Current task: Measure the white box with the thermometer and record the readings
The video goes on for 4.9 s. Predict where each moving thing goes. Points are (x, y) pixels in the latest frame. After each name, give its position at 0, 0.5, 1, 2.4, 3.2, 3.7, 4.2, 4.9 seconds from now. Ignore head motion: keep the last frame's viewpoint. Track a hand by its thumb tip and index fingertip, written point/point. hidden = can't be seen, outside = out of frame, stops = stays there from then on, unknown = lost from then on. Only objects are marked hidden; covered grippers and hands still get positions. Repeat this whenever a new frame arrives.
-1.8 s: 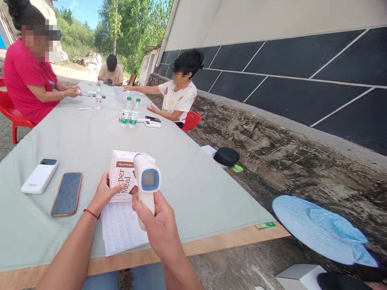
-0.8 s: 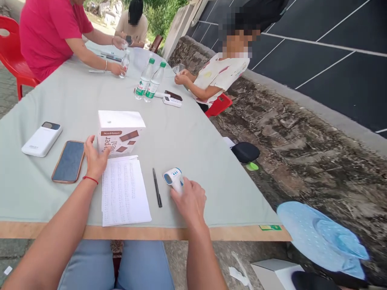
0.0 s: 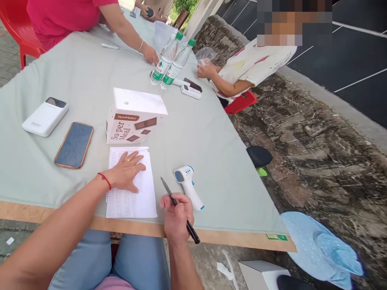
black pen: (180, 210) (172, 214) (169, 211) (168, 212) (169, 211) (169, 212) (169, 212) (156, 187)
left hand: (138, 193)/(145, 175) (138, 194)/(146, 173) (134, 193)/(144, 171) (135, 194)/(144, 171) (135, 193)/(144, 171) (135, 193)/(144, 171) (134, 193)/(143, 171) (118, 136)/(102, 117)
right hand: (178, 201)/(172, 194) (153, 199)/(147, 193) (147, 197)/(146, 201) (146, 198)/(147, 203) (148, 197)/(148, 202) (148, 197)/(149, 203) (149, 197)/(149, 203) (160, 179)/(153, 167)

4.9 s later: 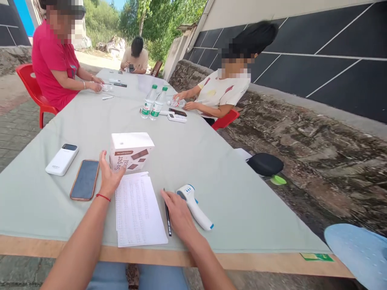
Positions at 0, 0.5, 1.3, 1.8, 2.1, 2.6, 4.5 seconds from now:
white Super Meal box: (131, 153) (128, 153) (139, 167) (141, 168) (141, 168) (141, 169) (136, 153)
white and blue infrared thermometer: (193, 205) (188, 198) (169, 185) (168, 185) (167, 186) (166, 187) (200, 212)
left hand: (123, 167)/(109, 154) (124, 163)/(111, 154) (134, 170)/(128, 160) (134, 171)/(128, 161) (134, 171)/(128, 162) (134, 174)/(128, 160) (148, 224)/(155, 204)
right hand: (169, 204)/(159, 192) (187, 204)/(193, 198) (159, 188)/(158, 197) (159, 187)/(156, 193) (159, 186)/(154, 191) (156, 188)/(155, 198) unknown

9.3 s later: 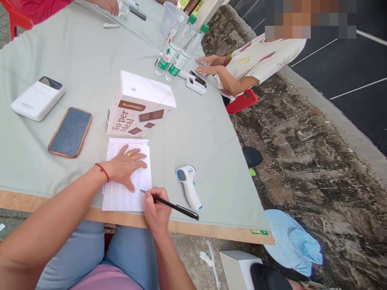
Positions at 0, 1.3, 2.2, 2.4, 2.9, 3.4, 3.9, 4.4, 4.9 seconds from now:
white Super Meal box: (140, 106) (132, 106) (139, 121) (138, 121) (138, 122) (140, 121) (127, 103) (131, 105) (135, 105)
white and blue infrared thermometer: (189, 185) (180, 172) (149, 159) (149, 158) (155, 158) (205, 184) (179, 171) (188, 182) (188, 182)
black pen: (170, 205) (154, 179) (154, 179) (154, 179) (154, 179) (154, 179) (154, 179) (154, 179) (163, 189)
left hand: (133, 191)/(145, 170) (121, 120)/(104, 98) (131, 125)/(124, 115) (131, 125)/(123, 116) (130, 128)/(122, 117) (129, 127)/(120, 113) (117, 120)/(102, 96) (108, 120)/(101, 115) (131, 147)/(136, 147)
right hand: (148, 192)/(148, 197) (178, 177)/(180, 173) (141, 158)/(133, 162) (141, 157)/(133, 161) (144, 160)/(138, 169) (178, 195)/(156, 193) (178, 178)/(185, 170) (156, 177)/(159, 168) (168, 185)/(164, 172)

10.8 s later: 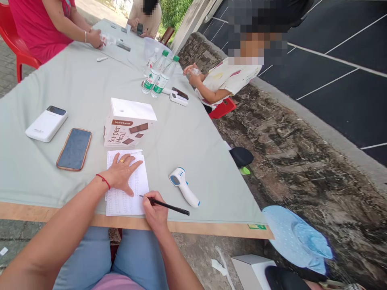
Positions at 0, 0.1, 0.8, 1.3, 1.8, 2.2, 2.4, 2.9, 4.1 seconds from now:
white Super Meal box: (129, 123) (129, 123) (129, 123) (123, 121) (133, 135) (133, 134) (133, 135) (133, 135) hidden
white and blue infrared thermometer: (183, 185) (183, 185) (183, 185) (177, 178) (154, 175) (147, 167) (146, 169) (148, 169) (175, 172)
black pen: (165, 205) (164, 205) (150, 195) (158, 182) stops
left hand: (132, 197)/(141, 163) (132, 197)/(141, 163) (108, 136)/(94, 123) (115, 134)/(101, 122) (125, 139)/(116, 135) (126, 141)/(118, 133) stops
right hand: (145, 198)/(144, 201) (145, 198)/(144, 201) (155, 186)/(147, 174) (174, 185)/(175, 181) (138, 178)/(136, 184) (133, 167)/(130, 172) (133, 167)/(129, 171) (134, 167)/(130, 171) (171, 180)/(178, 171)

